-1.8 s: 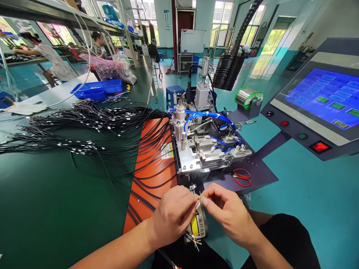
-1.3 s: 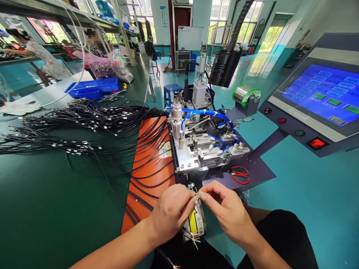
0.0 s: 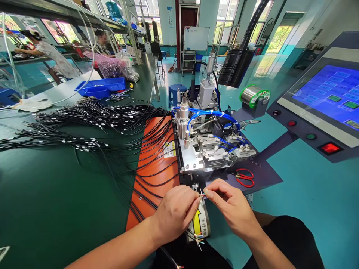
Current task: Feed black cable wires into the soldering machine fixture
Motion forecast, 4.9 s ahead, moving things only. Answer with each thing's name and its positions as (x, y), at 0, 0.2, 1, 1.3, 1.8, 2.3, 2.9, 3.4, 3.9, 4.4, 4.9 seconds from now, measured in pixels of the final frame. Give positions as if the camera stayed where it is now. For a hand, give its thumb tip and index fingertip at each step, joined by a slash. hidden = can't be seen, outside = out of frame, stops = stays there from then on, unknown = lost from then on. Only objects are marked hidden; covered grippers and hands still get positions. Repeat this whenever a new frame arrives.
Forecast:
black cable with stripped wire ends: (201, 195) (201, 195) (198, 189) (196, 185) stops
black cable with stripped wire ends: (191, 234) (191, 233) (187, 230) (186, 227) (185, 225) (185, 225) (185, 226) stops
black cable with stripped wire ends: (192, 238) (192, 237) (187, 234) (186, 232) (185, 230) (185, 229) (185, 229) stops
left hand: (198, 201)/(200, 203) (198, 201)/(200, 203) (186, 200)/(199, 194) (185, 194)/(196, 189) (184, 193)/(195, 187) (184, 191)/(194, 187) (186, 192)/(193, 190) stops
right hand: (207, 190)/(204, 196) (206, 189)/(204, 196) (203, 185)/(202, 194) (202, 180)/(200, 189) (200, 179)/(198, 187) (201, 179)/(199, 188) (200, 179)/(199, 189) (200, 180)/(199, 190) (200, 184)/(200, 192) (203, 183)/(197, 182) (201, 182)/(200, 187)

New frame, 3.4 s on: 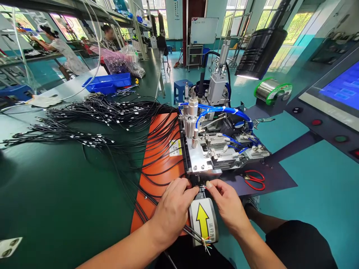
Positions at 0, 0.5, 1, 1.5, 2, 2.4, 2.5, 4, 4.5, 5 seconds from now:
black cable with stripped wire ends: (192, 232) (192, 232) (192, 231) (192, 232) (192, 232) (189, 234) (189, 236) (203, 196) stops
black cable with stripped wire ends: (192, 235) (192, 236) (192, 235) (192, 237) (192, 237) hidden hidden (194, 245) stops
left hand: (193, 195)/(200, 192) (192, 196)/(199, 193) (192, 196)/(200, 192) (192, 196)/(200, 192) (189, 194)/(194, 192) (186, 197)/(193, 192) (188, 198)/(196, 192) (200, 202)/(201, 207) stops
right hand: (208, 182)/(206, 192) (209, 186)/(208, 195) (211, 186)/(205, 184) (209, 184)/(208, 189) (213, 186)/(210, 191) (197, 236)/(192, 234) (198, 237)/(196, 243) (219, 204)/(214, 200) (211, 202)/(207, 204) (220, 193)/(216, 193)

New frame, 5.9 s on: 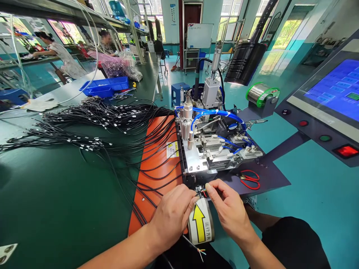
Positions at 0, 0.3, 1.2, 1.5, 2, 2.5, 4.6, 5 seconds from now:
black cable with stripped wire ends: (190, 242) (189, 239) (189, 239) (189, 239) (189, 237) (188, 238) (194, 230) (203, 201)
left hand: (195, 200)/(197, 202) (189, 197)/(200, 191) (188, 197)/(198, 191) (188, 196)/(197, 192) (188, 195)/(197, 192) (189, 196)/(196, 194) (191, 203)/(199, 196) (198, 205)/(203, 205)
right hand: (208, 186)/(206, 193) (207, 182)/(204, 190) (206, 182)/(203, 190) (206, 182)/(203, 191) (205, 182)/(203, 191) (202, 189)/(203, 197) (202, 230)/(199, 235) (208, 204)/(205, 198)

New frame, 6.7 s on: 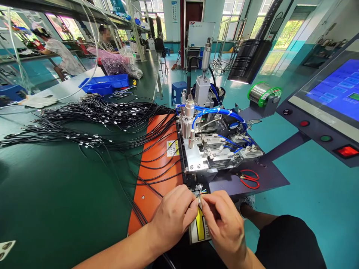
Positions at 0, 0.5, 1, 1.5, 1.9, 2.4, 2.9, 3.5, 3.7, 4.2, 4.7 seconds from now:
black cable with stripped wire ends: (199, 197) (200, 196) (200, 197) (201, 197) (200, 193) (200, 188) (198, 187) stops
left hand: (196, 201)/(195, 208) (198, 202)/(196, 209) (197, 203)/(196, 209) (195, 202)/(198, 204) (196, 198)/(196, 202) (192, 197)/(199, 191) (188, 195)/(197, 189) stops
right hand: (206, 204)/(200, 202) (210, 196)/(206, 192) (207, 194)/(204, 197) (210, 196)/(211, 206) (208, 189)/(207, 198) (209, 186)/(207, 194) (206, 182)/(204, 189) stops

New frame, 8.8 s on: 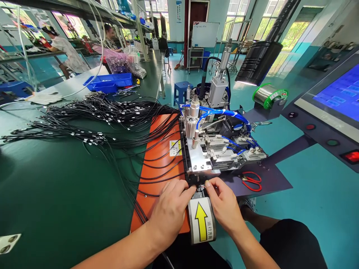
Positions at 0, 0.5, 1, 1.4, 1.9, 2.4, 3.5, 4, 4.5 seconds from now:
black cable with stripped wire ends: hidden hidden (179, 242) (204, 201) (208, 203) (204, 195) stops
left hand: (188, 194)/(196, 190) (187, 191)/(191, 191) (190, 193)/(197, 185) (200, 205)/(205, 205) (199, 205)/(205, 209) (200, 200)/(200, 206) (200, 206)/(203, 210) (198, 201)/(201, 205) (198, 201)/(200, 207)

